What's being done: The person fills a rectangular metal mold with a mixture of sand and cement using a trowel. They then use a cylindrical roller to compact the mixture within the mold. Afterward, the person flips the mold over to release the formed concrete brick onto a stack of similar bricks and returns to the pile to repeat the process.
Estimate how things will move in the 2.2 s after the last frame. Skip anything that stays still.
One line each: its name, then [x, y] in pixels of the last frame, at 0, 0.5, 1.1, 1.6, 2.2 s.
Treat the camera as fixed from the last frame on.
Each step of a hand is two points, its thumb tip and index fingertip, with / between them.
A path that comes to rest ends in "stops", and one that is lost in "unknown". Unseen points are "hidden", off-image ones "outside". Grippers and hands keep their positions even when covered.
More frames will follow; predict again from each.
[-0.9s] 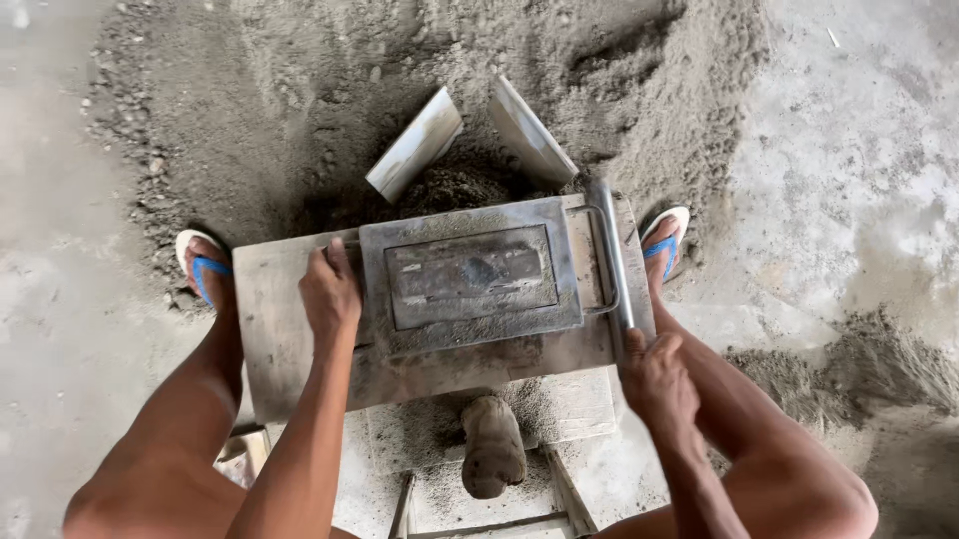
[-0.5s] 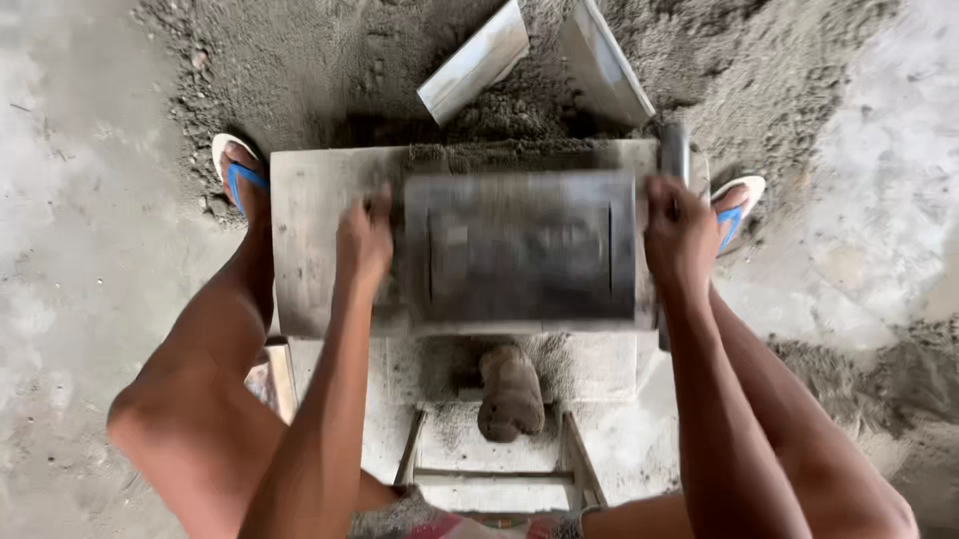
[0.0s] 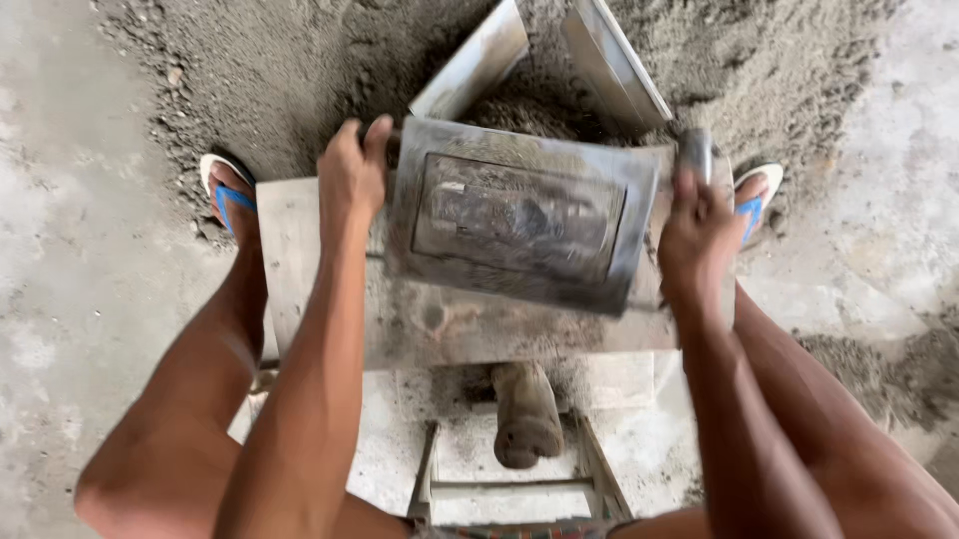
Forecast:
rectangular metal mold with handles: [520, 217] [563, 485] [536, 373] [559, 439] [559, 439]
dark rectangular metal plate: [517, 219] [559, 481] [543, 473] [585, 476] [432, 367]
gray concrete brick: hidden [566, 405] [549, 439] stops
left hand: [386, 127]/[355, 128] [427, 431]/[424, 443] [441, 357]/[439, 361] outside/[598, 494] [478, 394]/[430, 363]
right hand: [684, 183]/[675, 195] [736, 433]/[716, 475] [651, 376]/[645, 366] outside/[693, 512] [497, 399]/[474, 349]

